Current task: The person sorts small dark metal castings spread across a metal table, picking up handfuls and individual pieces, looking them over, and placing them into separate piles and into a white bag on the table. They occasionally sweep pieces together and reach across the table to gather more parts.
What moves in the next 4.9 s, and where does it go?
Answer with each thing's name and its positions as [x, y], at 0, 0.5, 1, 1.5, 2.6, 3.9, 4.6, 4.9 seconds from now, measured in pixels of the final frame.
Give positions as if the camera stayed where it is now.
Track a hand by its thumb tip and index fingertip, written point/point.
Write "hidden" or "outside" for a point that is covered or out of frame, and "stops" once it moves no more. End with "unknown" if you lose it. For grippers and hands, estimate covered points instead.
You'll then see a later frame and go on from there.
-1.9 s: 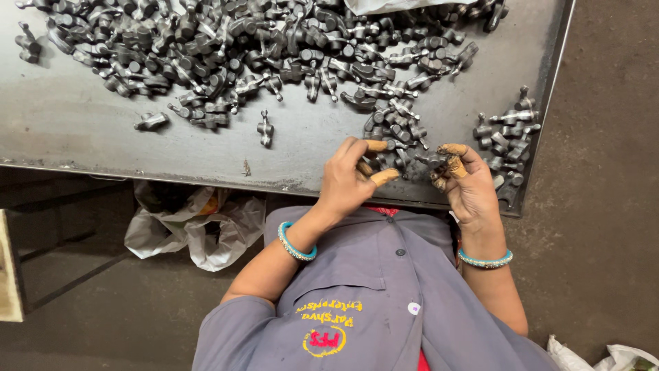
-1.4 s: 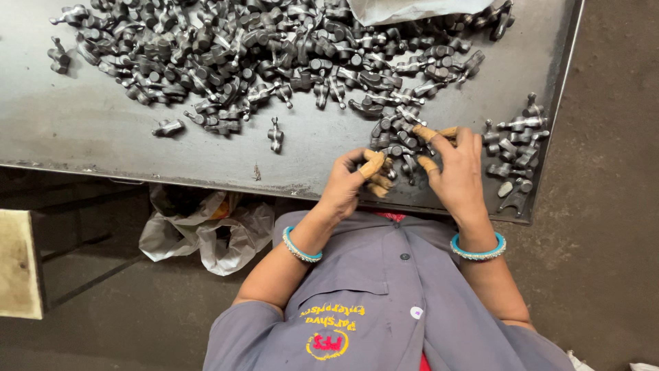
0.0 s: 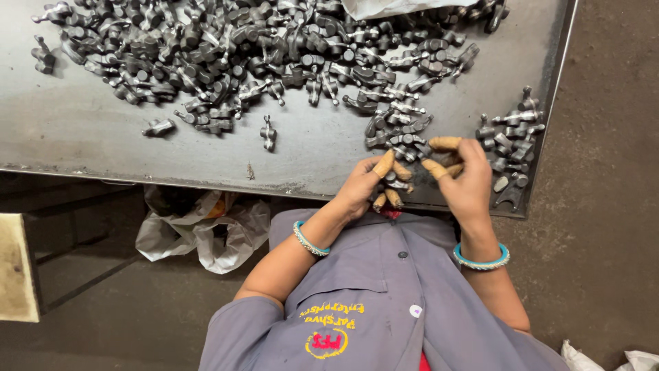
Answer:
handful of dark metal castings: [392, 182] [384, 192] [382, 192] [382, 191] [380, 189] [377, 189] [382, 184] [384, 184]
dark metal rocker casting: hidden hidden [417, 145] [434, 161] [440, 166] hidden hidden hidden
dark metal rocker casting: hidden hidden hidden [405, 156] [405, 156] [430, 155] [391, 180] [394, 180]
dark metal rocker casting: hidden hidden hidden [420, 129] [420, 129] [420, 129] [421, 127] [439, 132]
left hand: [388, 154]/[405, 172] [383, 168]/[398, 179] [384, 165]/[404, 176] [388, 171]/[400, 177] [388, 175]/[399, 177] [384, 175]/[394, 174] [378, 156]/[400, 168] [381, 159]/[401, 169]
right hand: [424, 165]/[434, 146] [438, 169]/[451, 152] [422, 153]/[414, 137] [441, 174]/[438, 159] [454, 167]/[456, 148] [439, 158]/[441, 145] [402, 136]/[435, 108] [432, 139]/[448, 120]

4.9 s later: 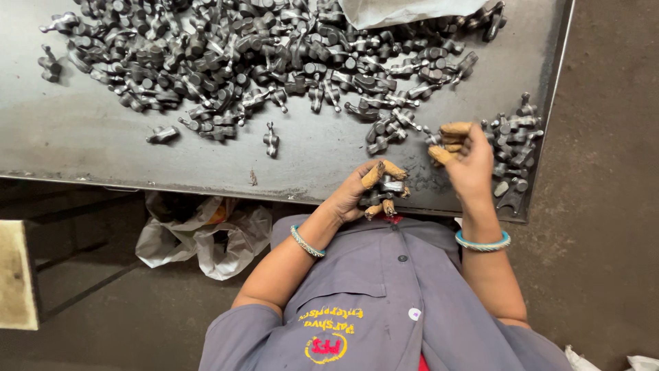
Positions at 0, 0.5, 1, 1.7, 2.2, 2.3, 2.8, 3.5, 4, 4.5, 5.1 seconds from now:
handful of dark metal castings: [382, 190] [383, 190] [387, 190] [386, 186] [378, 182] [378, 182] [379, 185] [380, 183] [382, 183] outside hidden
dark metal rocker casting: [437, 138] [444, 154] hidden hidden hidden hidden hidden hidden hidden hidden hidden
dark metal rocker casting: hidden [406, 121] [407, 121] [435, 145] hidden hidden hidden hidden hidden hidden hidden
dark metal rocker casting: hidden hidden hidden hidden [392, 130] [396, 129] [425, 138] [430, 162] [392, 175] hidden hidden
dark metal rocker casting: hidden hidden hidden hidden hidden hidden [393, 134] [393, 134] [393, 134] [393, 134] [418, 149]
left hand: [379, 164]/[399, 174] [383, 170]/[404, 166] [376, 168]/[405, 170] [373, 169]/[406, 166] [360, 154]/[398, 156] [358, 156]/[396, 157] [360, 157]/[399, 159] [363, 160]/[399, 159] [368, 155]/[401, 157] outside [366, 140]/[364, 81]
right hand: [429, 144]/[445, 126] [456, 155]/[444, 146] [412, 133]/[418, 115] [454, 144]/[449, 138] [406, 149]/[411, 129] [396, 146]/[402, 118] [428, 139]/[432, 125] [454, 153]/[441, 151] [422, 164]/[426, 153] [406, 157]/[407, 142] [420, 158]/[416, 140]

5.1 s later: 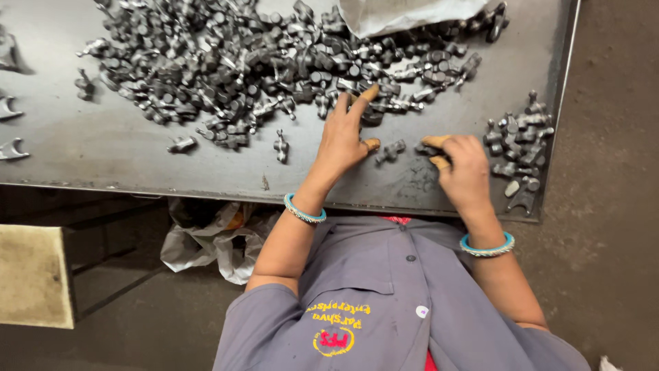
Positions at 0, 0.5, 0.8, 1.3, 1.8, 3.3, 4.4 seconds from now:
dark metal rocker casting: [429, 150] [452, 154] [456, 156] [445, 167] [434, 168] hidden hidden
dark metal rocker casting: [390, 153] [393, 152] [412, 164] [416, 167] [396, 168] hidden hidden
dark metal rocker casting: [371, 116] [383, 131] [409, 148] [413, 150] [415, 152] [428, 165] hidden
left hand: [377, 144]/[374, 87] [386, 153]/[385, 120] [408, 166]/[409, 137] [415, 182]/[407, 147] [417, 179]/[414, 148] [396, 156]/[416, 158] [382, 163]/[413, 176]
right hand: [433, 160]/[427, 142] [439, 164]/[452, 137] [448, 161]/[456, 144] [454, 176]/[467, 148] [446, 169]/[443, 156] [442, 156]/[437, 148] [420, 172]/[417, 159]

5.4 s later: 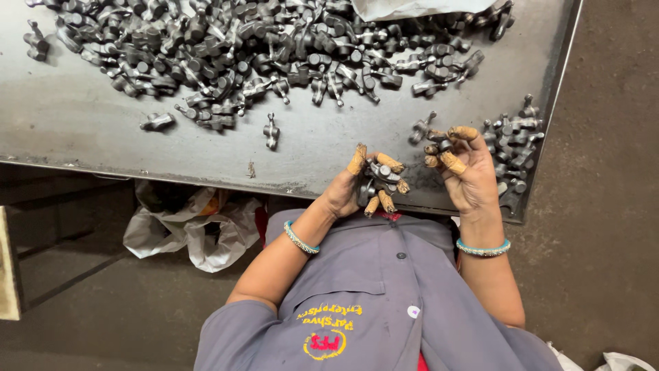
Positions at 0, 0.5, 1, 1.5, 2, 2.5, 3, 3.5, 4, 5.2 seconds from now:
handful of dark metal castings: [378, 181] [381, 182] [376, 180] [379, 182] [380, 183] [400, 164] outside hidden hidden hidden
heap of dark metal castings: hidden hidden hidden hidden hidden [222, 91] [222, 91] [222, 91] [217, 91] [387, 129]
dark metal rocker casting: [421, 129] [421, 129] [423, 127] [434, 144] [432, 155] [409, 154] hidden hidden hidden hidden
left hand: [358, 147]/[397, 167] [367, 147]/[407, 159] [363, 148]/[399, 166] [371, 149]/[405, 168] [371, 151]/[404, 165] [386, 125]/[421, 131] outside [205, 143]/[123, 61] [218, 137]/[156, 53] [358, 152]/[337, 92]
right hand: [447, 154]/[456, 129] [451, 149]/[434, 143] [405, 138]/[434, 116] [442, 151]/[447, 135] [450, 151]/[436, 143] [431, 162]/[436, 146] [464, 133]/[464, 128] [286, 137]/[267, 88] [240, 115]/[197, 67] [393, 193]/[385, 184]

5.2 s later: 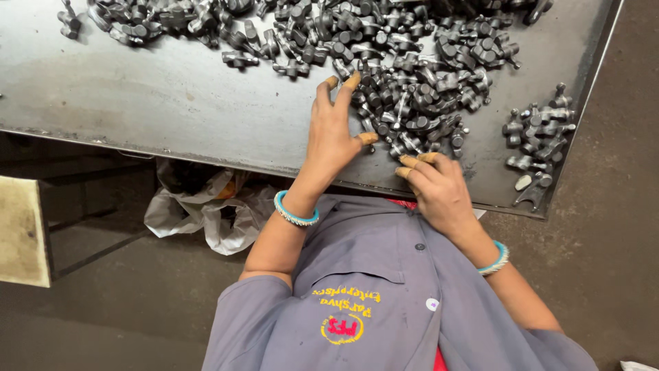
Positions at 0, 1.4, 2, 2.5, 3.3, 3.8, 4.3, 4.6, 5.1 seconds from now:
handful of dark metal castings: hidden hidden hidden hidden [397, 178] [401, 180] [410, 177] stops
heap of dark metal castings: [407, 111] [396, 100] stops
dark metal rocker casting: hidden [417, 135] [425, 157] [414, 173] hidden hidden hidden hidden hidden
dark metal rocker casting: hidden hidden hidden [440, 127] [447, 161] [453, 162] hidden hidden hidden
dark metal rocker casting: hidden hidden [468, 128] [468, 128] [468, 128] [468, 128] [475, 127] [477, 136] [438, 160]
left hand: [374, 137]/[355, 72] [409, 137]/[407, 116] [408, 163]/[408, 154] [403, 151]/[410, 154] [411, 156]/[419, 162] [415, 159]/[425, 164] [409, 144]/[431, 163] [415, 150]/[435, 163] [409, 143]/[437, 151]
right hand: [409, 181]/[401, 171] [430, 145]/[430, 132] [440, 153]/[436, 140] [423, 172]/[426, 160] [437, 173]/[449, 160] [449, 167]/[463, 151] [455, 144]/[479, 127] [473, 135]/[489, 123] [454, 152]/[458, 141]

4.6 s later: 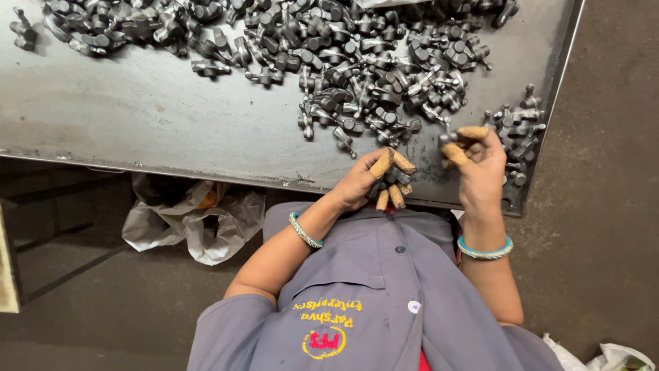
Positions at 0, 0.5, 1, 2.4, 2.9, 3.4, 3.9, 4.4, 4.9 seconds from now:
dark metal rocker casting: [449, 139] [412, 164] hidden hidden hidden hidden hidden hidden hidden
dark metal rocker casting: hidden [408, 127] [424, 143] [452, 152] [403, 167] hidden hidden hidden hidden
dark metal rocker casting: hidden [435, 113] [435, 113] [435, 113] [435, 113] [434, 121] [439, 144] hidden hidden
dark metal rocker casting: hidden hidden hidden hidden hidden hidden [435, 96] [434, 97] [434, 156]
left hand: [389, 155]/[410, 166] [383, 148]/[412, 154] [383, 153]/[404, 163] [363, 141]/[412, 157] [365, 140]/[409, 150] [368, 148]/[412, 156] [370, 148]/[409, 150] [366, 146]/[406, 149] [370, 151]/[405, 153]
right hand: [445, 138]/[460, 125] [427, 155]/[431, 145] [423, 151]/[436, 136] [465, 139]/[465, 134] [420, 169]/[419, 150] [437, 126]/[449, 120] [452, 146]/[452, 138] [419, 107]/[435, 76] [429, 170]/[442, 145]

